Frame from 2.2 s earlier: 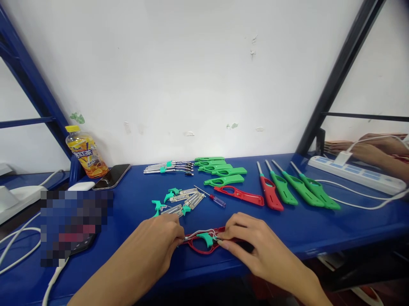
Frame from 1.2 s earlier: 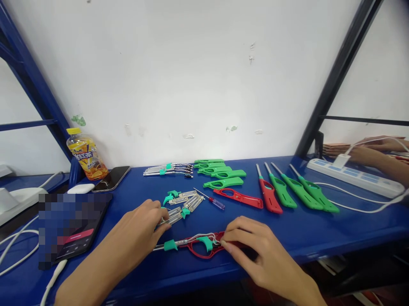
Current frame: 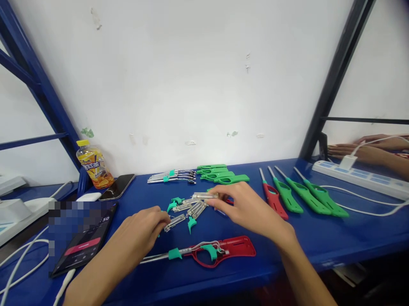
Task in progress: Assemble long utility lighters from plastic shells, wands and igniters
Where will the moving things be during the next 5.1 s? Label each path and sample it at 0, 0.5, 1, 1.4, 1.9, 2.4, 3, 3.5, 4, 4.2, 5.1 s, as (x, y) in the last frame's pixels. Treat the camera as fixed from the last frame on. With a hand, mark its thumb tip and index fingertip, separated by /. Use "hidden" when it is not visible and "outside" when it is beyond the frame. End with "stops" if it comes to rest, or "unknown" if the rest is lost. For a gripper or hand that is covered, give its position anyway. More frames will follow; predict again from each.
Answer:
clear plastic lighter fuel tank: (204, 196) (206, 194) (204, 193) (203, 198) (199, 205) (200, 205) (198, 210) (196, 214) (197, 214) (198, 215) (227, 203)
left hand: (162, 221)/(169, 229) (162, 226)/(164, 234) (165, 221)/(166, 231) (172, 212)/(177, 215) (189, 206)/(186, 203) (190, 206)/(184, 202) (191, 209)/(170, 220) (188, 215)/(163, 227) (189, 213)/(161, 231) (187, 213)/(161, 234) (201, 237)/(210, 238)
right hand: (206, 199)/(206, 206) (206, 197)/(208, 204) (209, 197)/(199, 189) (205, 201)/(195, 197) (203, 206)/(195, 205) (204, 203)/(197, 202) (204, 209)/(187, 207) (204, 211)/(186, 210) (204, 211)/(189, 211) (203, 214)/(189, 215) (217, 223)/(230, 221)

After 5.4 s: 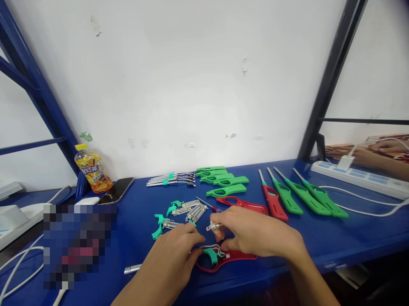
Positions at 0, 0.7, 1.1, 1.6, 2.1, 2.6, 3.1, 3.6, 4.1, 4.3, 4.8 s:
clear plastic lighter fuel tank: (217, 225) (216, 229) (216, 226) (213, 223) (210, 222) (211, 218) (213, 218) (216, 215) stops
left hand: (196, 249)/(208, 249) (191, 249)/(205, 256) (192, 247)/(201, 255) (192, 248)/(201, 256) (190, 249)/(201, 255) (195, 250)/(202, 259) (194, 229)/(201, 224) (197, 225)/(203, 229) stops
right hand: (226, 245)/(224, 241) (228, 239)/(228, 242) (228, 237)/(227, 238) (217, 230)/(222, 234) (214, 225)/(220, 229) (213, 222)/(221, 227) (212, 221)/(219, 229) (212, 221)/(217, 225) (208, 221)/(204, 225) stops

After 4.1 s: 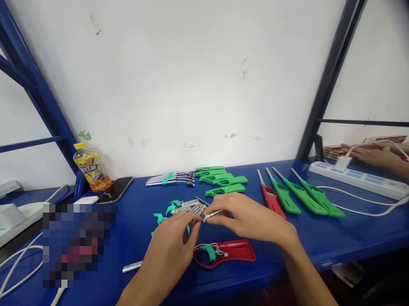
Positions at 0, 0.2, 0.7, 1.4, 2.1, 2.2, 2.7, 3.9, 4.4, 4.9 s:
clear plastic lighter fuel tank: (215, 213) (214, 214) (216, 213) (216, 216) (217, 220) (217, 220) (219, 219) (221, 224) stops
left hand: (195, 223)/(203, 226) (196, 222)/(203, 226) (197, 222)/(203, 226) (197, 222)/(205, 226) (196, 226)/(204, 232) (197, 227)/(204, 232) (200, 228)/(205, 230) (201, 226)/(207, 235) stops
right hand: (207, 220)/(203, 224) (207, 220)/(204, 225) (208, 219)/(205, 224) (209, 224)/(205, 227) (210, 228)/(208, 233) (210, 228)/(209, 233) (212, 228)/(211, 230) (215, 233)/(216, 236) (215, 229)/(214, 231) (218, 229)/(215, 231)

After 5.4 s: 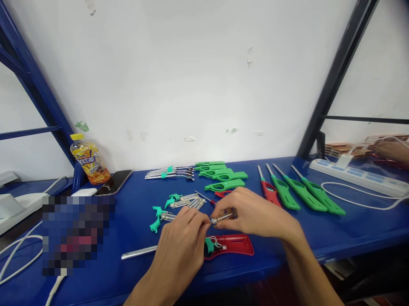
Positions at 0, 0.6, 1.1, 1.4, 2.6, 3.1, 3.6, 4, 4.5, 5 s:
clear plastic lighter fuel tank: (222, 218) (222, 220) (228, 224) (227, 233) (230, 244) stops
left hand: (203, 220)/(209, 230) (203, 222)/(210, 232) (191, 230)/(198, 231) (195, 239)/(203, 237) (183, 249)/(205, 247) (185, 251)/(208, 244) (185, 249)/(207, 246) (184, 249)/(207, 246) (187, 246)/(207, 245) (180, 232)/(193, 239)
right hand: (218, 224)/(215, 228) (217, 227)/(218, 232) (217, 237)/(219, 232) (222, 243)/(226, 239) (238, 242)/(219, 249) (241, 244)/(217, 244) (240, 242)/(220, 243) (243, 241)/(215, 239) (246, 245)/(219, 243) (241, 243)/(217, 237)

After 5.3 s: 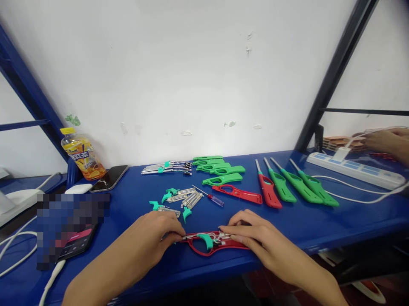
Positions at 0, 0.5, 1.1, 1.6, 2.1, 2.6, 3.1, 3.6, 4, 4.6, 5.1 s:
red plastic shell cover half: (237, 192) (237, 192) (237, 192) (237, 192) (237, 192) (237, 193) (242, 198) (223, 230) (218, 238) stops
left hand: (179, 233)/(187, 245) (180, 236)/(187, 245) (179, 234)/(201, 235) (179, 236)/(203, 242) (195, 232)/(200, 248) (194, 233)/(202, 246) (186, 217)/(205, 198) (185, 222)/(195, 227) (185, 237)/(193, 239) (184, 236)/(191, 245) (184, 237)/(191, 246)
right hand: (234, 234)/(215, 228) (232, 233)/(215, 228) (232, 233)/(223, 238) (232, 232)/(227, 242) (239, 233)/(226, 244) (244, 200)/(231, 191) (248, 202)/(237, 197) (226, 239)/(215, 220) (222, 248)/(215, 233) (221, 249)/(214, 233) (218, 222)/(235, 237)

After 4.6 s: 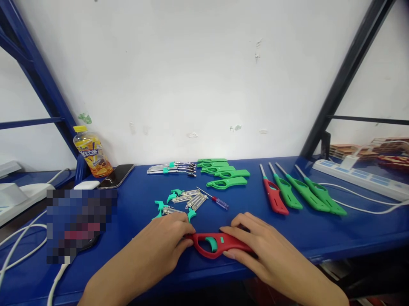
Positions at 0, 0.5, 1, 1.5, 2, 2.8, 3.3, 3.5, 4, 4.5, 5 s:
red lighter body with metal wand and green trigger: (213, 246) (212, 245) (213, 246) (213, 246) (215, 249) (223, 237) (227, 235) (225, 236) stops
red plastic shell cover half: (222, 241) (222, 242) (222, 242) (223, 243) (224, 245) (232, 234) (233, 233) (233, 234) (235, 236) (236, 239) (234, 236)
left hand: (189, 237)/(196, 246) (189, 238)/(196, 248) (188, 237)/(187, 252) (187, 236)/(186, 250) (177, 248)/(190, 237) (194, 228)/(203, 228) (198, 224)/(209, 220) (195, 228)/(203, 220) (195, 227)/(196, 238) (196, 229)/(193, 247) (198, 228)/(198, 240)
right hand: (226, 252)/(218, 236) (224, 224)/(240, 240) (229, 225)/(236, 243) (228, 227)/(231, 241) (228, 224)/(246, 244) (229, 223)/(237, 240) (233, 221)/(239, 244) (233, 220)/(241, 246) (236, 219)/(246, 248) (236, 219)/(244, 249) (235, 221)/(242, 249)

